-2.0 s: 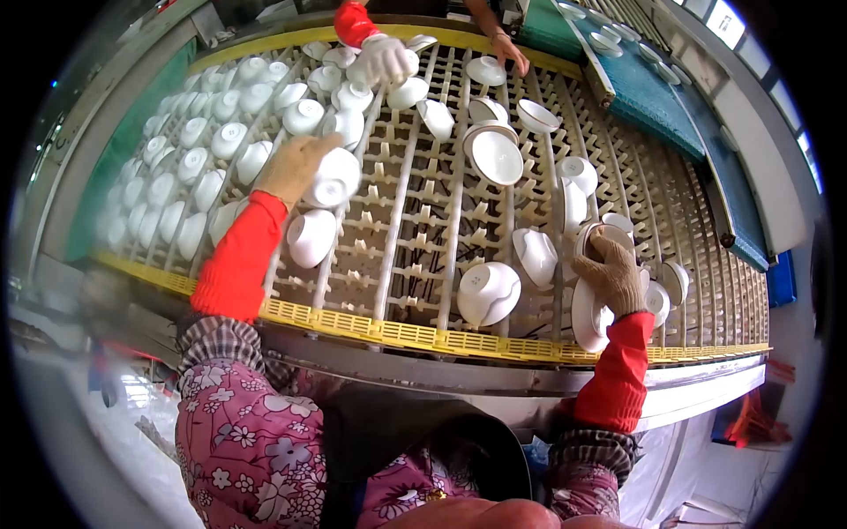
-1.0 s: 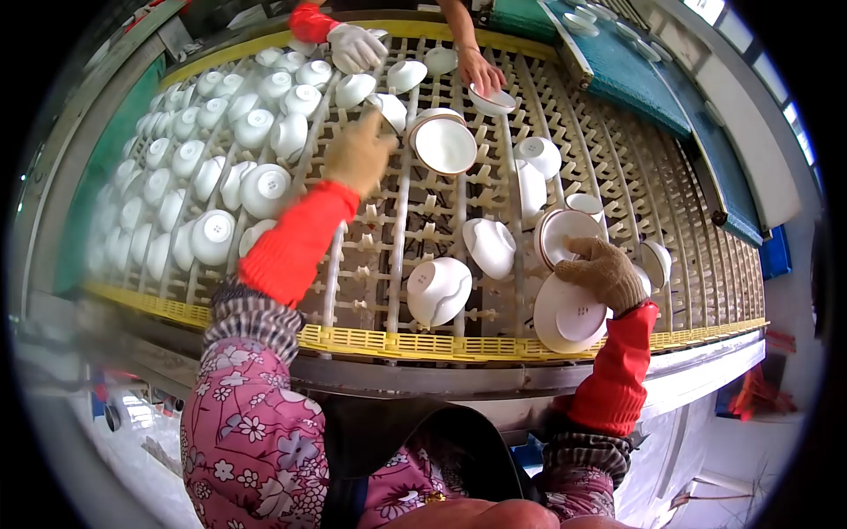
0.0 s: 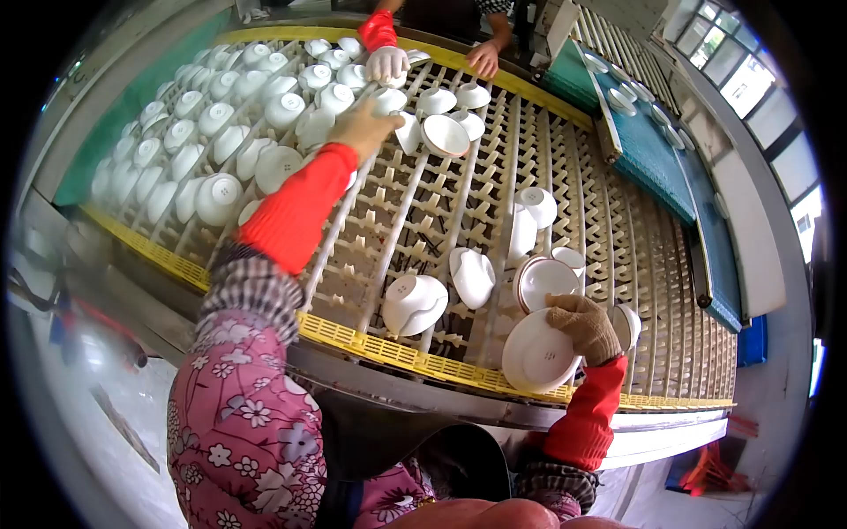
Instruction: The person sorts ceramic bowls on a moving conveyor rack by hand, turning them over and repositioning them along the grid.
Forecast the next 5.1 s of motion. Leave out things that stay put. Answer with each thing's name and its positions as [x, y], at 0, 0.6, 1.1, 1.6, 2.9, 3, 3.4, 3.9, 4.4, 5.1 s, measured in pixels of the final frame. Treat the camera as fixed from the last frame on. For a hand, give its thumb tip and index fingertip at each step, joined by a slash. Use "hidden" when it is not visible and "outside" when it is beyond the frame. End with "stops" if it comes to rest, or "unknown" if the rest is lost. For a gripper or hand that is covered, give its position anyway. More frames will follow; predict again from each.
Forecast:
white plate: [539, 353] [548, 294] [473, 173] stops
white bowl with wavy line: [414, 304] [414, 304] [414, 304] [414, 304] [414, 304] [414, 304] [414, 304] [416, 286] [347, 257] [340, 270]
brown-rimmed white bowl: [545, 282] [545, 282] [545, 282] [527, 308] [504, 356] [473, 342] [269, 245] [260, 235] stops
white bowl: [406, 131] [400, 149] [321, 158] stops
brown-rimmed white bowl: [445, 135] [445, 135] [442, 131] [356, 247] [348, 207] stops
small white cup: [568, 262] [568, 262] [568, 262] [568, 262] [568, 262] [568, 262] [568, 262] [572, 265] [576, 268] [505, 309]
small white cup: hidden hidden hidden hidden [581, 323] [581, 323] [576, 310] [436, 206] [406, 234] [406, 234]
left hand: [401, 119]/[377, 109] [398, 141]/[384, 128] [430, 155]/[427, 147] [377, 203]/[366, 185] [512, 344]/[525, 342] [480, 324]/[504, 317] [278, 225]/[254, 206] [415, 304]/[424, 253] [349, 275]/[345, 211] [514, 236]/[491, 203]
right hand: [550, 314]/[548, 303] [590, 266]/[585, 250] [516, 285]/[532, 241] [509, 338]/[522, 318] [626, 407]/[654, 383] [590, 374]/[615, 339] [573, 320]/[587, 288] [518, 228]/[519, 204] [569, 273]/[569, 271] [615, 321]/[627, 305]

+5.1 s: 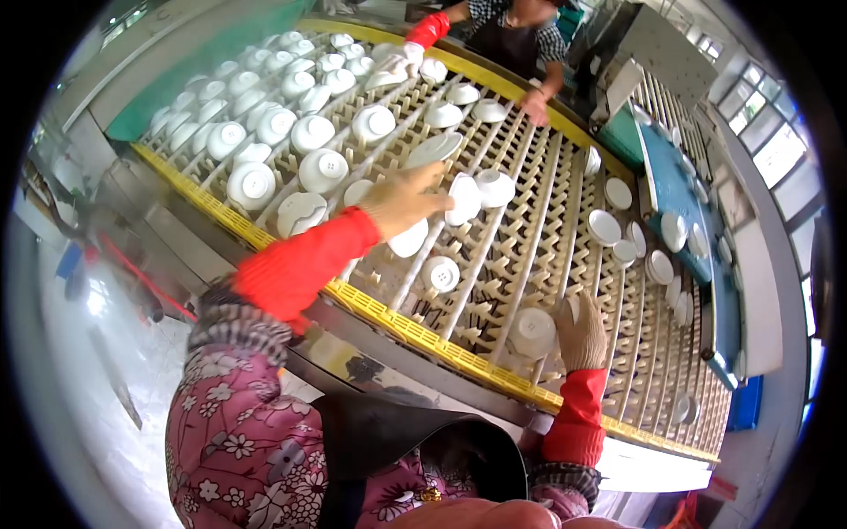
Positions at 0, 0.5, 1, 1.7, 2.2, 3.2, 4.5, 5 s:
white bowl: [462, 200] [471, 224] [479, 224] [512, 239] [643, 321] [643, 321] hidden hidden
brown-rimmed white bowl: [572, 311] [593, 306] [519, 233] [522, 233] [522, 233] [522, 233] hidden hidden
small white bowl: hidden hidden hidden hidden [656, 315] [656, 315] [627, 299] [627, 284]
left hand: [447, 202]/[436, 176] [483, 193]/[469, 184] [452, 211]/[456, 196] [487, 194]/[469, 170] [604, 259]/[599, 225] [623, 276]/[628, 252] [585, 263]/[574, 233] [577, 231]/[567, 227]
right hand: [562, 309]/[579, 296] [608, 307]/[617, 281] [532, 274]/[519, 253] [570, 361]/[569, 344] [580, 395]/[576, 378] [623, 404]/[616, 394] [615, 314]/[623, 286] [652, 308]/[654, 295]

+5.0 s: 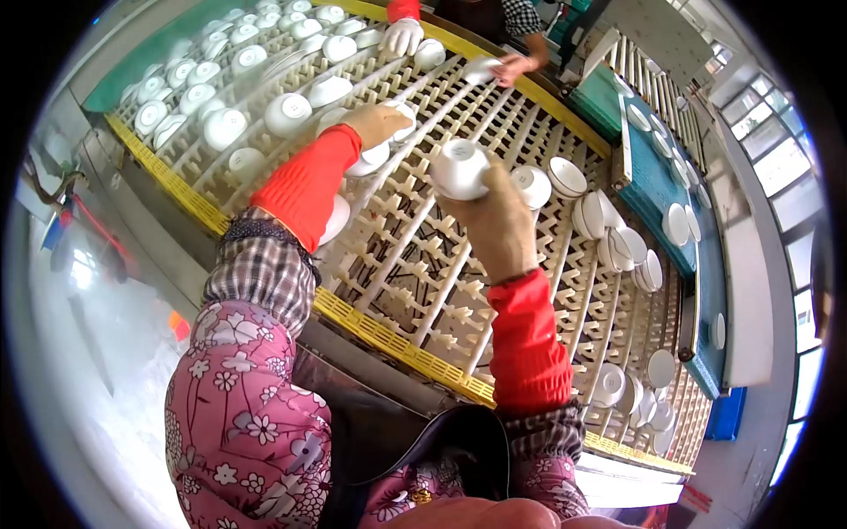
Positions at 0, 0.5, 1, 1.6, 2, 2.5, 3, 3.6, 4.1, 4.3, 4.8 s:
small white bowl: [459, 169] [405, 189] stops
white bowl with wavy line: [593, 214] [608, 217] [565, 251] [459, 223] [450, 212] stops
white bowl with wavy line: hidden hidden [593, 243] [588, 251] [585, 255] [561, 263] [534, 277] stops
white bowl with wavy line: hidden hidden hidden hidden [624, 254] [624, 254] [623, 244] [551, 401] [529, 384] [426, 287] [411, 262]
brown-rimmed white bowl: hidden hidden hidden hidden hidden hidden hidden [641, 408] [626, 385] [643, 390] [470, 308]
left hand: [405, 121]/[404, 123] [406, 153]/[392, 143] [430, 187]/[411, 165] [492, 206]/[471, 169] [547, 220]/[536, 182] [513, 284]/[507, 265] [529, 321]/[520, 296] [539, 413]/[563, 385] [534, 389]/[548, 374] [459, 273]/[424, 264] [436, 269]/[413, 241]
right hand: [475, 186]/[483, 170] [600, 230]/[616, 222] [558, 242]/[559, 239] [559, 260]/[579, 240] [570, 268]/[575, 266] [601, 273]/[603, 260] [594, 259]/[604, 252] [566, 402]/[564, 388] [628, 381]/[638, 367] [650, 388]/[664, 364] [550, 349]/[564, 324]

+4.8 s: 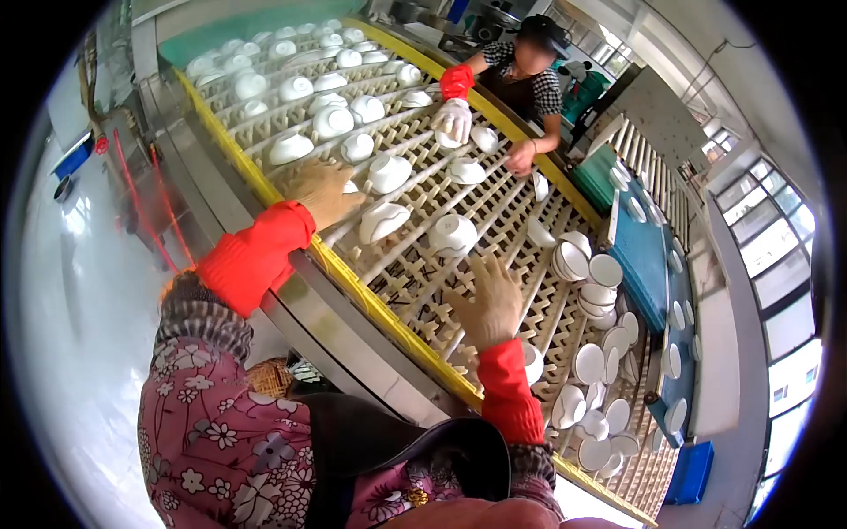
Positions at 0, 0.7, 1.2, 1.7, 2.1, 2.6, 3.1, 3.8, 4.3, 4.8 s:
white bowl: [490, 259] [472, 182] [503, 214] [503, 214] [503, 214] [503, 214] hidden hidden hidden hidden
white bowl: hidden [560, 285] [560, 285] [539, 292] [477, 204] [471, 202] [471, 202] [471, 202] [471, 202] hidden
white bowl with wavy line: hidden hidden [592, 357] [592, 355] [593, 356] [544, 259] [510, 260] [510, 260] [510, 260] hidden
white bowl: hidden hidden hidden hidden hidden [618, 359] [615, 360] [596, 355] [529, 315] [529, 315]
white bowl: hidden hidden hidden hidden hidden hidden hidden [552, 298] [554, 296] [533, 277]
left hand: [360, 196]/[349, 174] [398, 194]/[385, 179] [508, 316]/[518, 277] [543, 303]/[541, 285] [486, 226]/[470, 196] [469, 253]/[474, 218] [547, 308]/[561, 292] [538, 270]/[537, 262] [563, 287]/[545, 278] [552, 252]/[531, 241]
right hand: [456, 291]/[471, 263] [487, 236]/[492, 233] [574, 360]/[597, 351] [566, 363]/[572, 368] [569, 355]/[576, 364] [553, 291]/[560, 285] [590, 372]/[600, 368] [583, 357]/[593, 347] [587, 391]/[600, 380] [590, 423]/[604, 409]

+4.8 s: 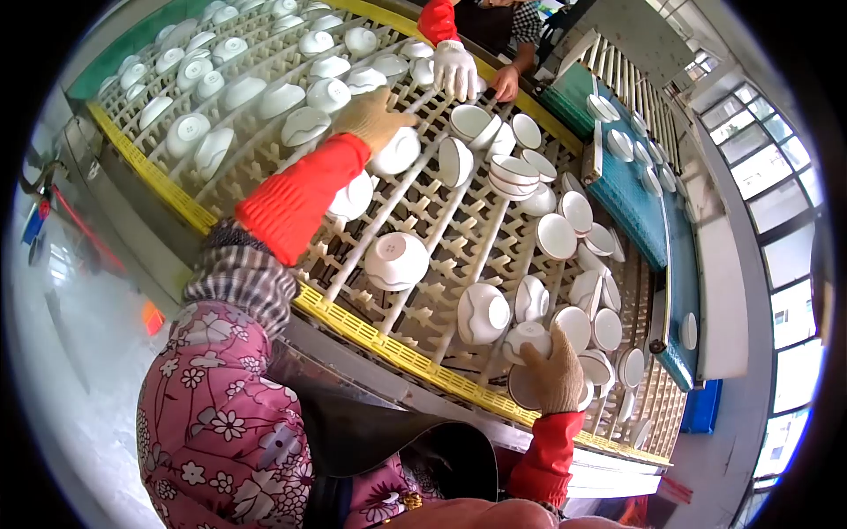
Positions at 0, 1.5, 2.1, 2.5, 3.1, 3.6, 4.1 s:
white bowl with wavy line: [528, 344] [474, 218] [347, 192] [347, 192] hidden hidden hidden
brown-rimmed white bowl: [527, 386] [527, 386] [527, 386] [527, 386] [536, 370] [365, 202] [394, 217]
white bowl with wavy line: hidden hidden [567, 329] [565, 322] [563, 312] [541, 227] [491, 238]
white bowl with wavy line: [396, 261] [396, 261] [396, 261] [396, 261] [396, 261] [396, 261] [497, 323]
left hand: [421, 116]/[397, 113] [241, 155]/[228, 142] [295, 184]/[288, 171] [442, 296]/[453, 267] [529, 382]/[533, 360] [415, 220]/[393, 199] [490, 347]/[527, 316]
right hand: [526, 345]/[552, 326] [472, 253]/[489, 233] [556, 345]/[580, 327] [551, 340]/[572, 325] [541, 326]/[552, 323] [564, 260]/[573, 243] [559, 296]/[577, 289]

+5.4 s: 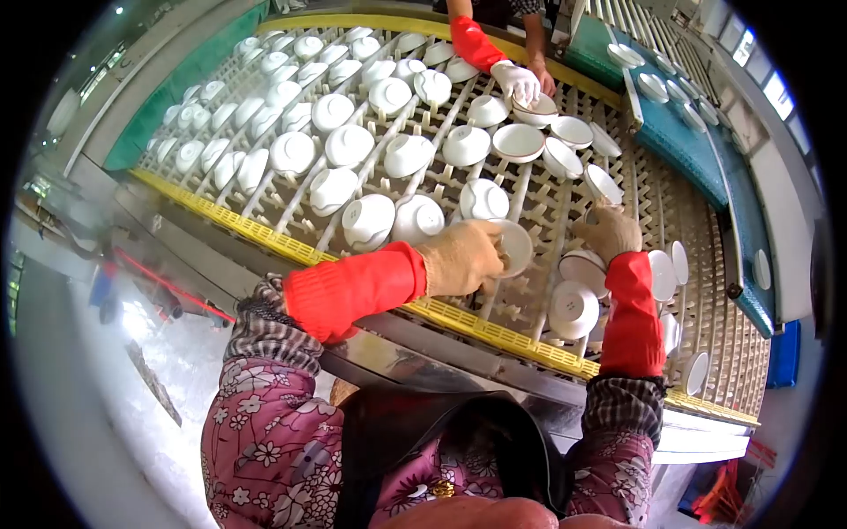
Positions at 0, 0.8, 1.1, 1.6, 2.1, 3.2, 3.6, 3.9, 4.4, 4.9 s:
white bowl: [508, 249] [490, 207] [489, 209] [489, 209] hidden hidden hidden hidden hidden hidden
brown-rimmed white bowl: [517, 142] [517, 142] [523, 142] [507, 153] [496, 158] hidden hidden hidden hidden hidden
brown-rimmed white bowl: hidden [660, 276] [660, 276] [660, 276] [660, 276] [663, 286] [655, 274] [660, 281] [616, 286] [473, 261]
white bowl: hidden [678, 263] [678, 263] [678, 263] [678, 263] [678, 263] [680, 262] [681, 262] [676, 306] [554, 292]
left hand: [488, 283]/[487, 275] [500, 211]/[489, 172] [527, 175]/[508, 152] [514, 131]/[508, 124] [559, 185]/[551, 165] [608, 345]/[627, 322] [619, 346]/[622, 320] [644, 303]/[643, 282] [628, 274]/[641, 249] [478, 233]/[444, 233]
right hand: [573, 228]/[589, 221] [595, 207]/[592, 188] [584, 264]/[584, 245] [600, 251]/[597, 231] [588, 206]/[594, 203] [661, 281]/[663, 280] [678, 251]/[683, 240] [663, 266]/[668, 270] [679, 298]/[669, 296] [621, 300]/[621, 282]

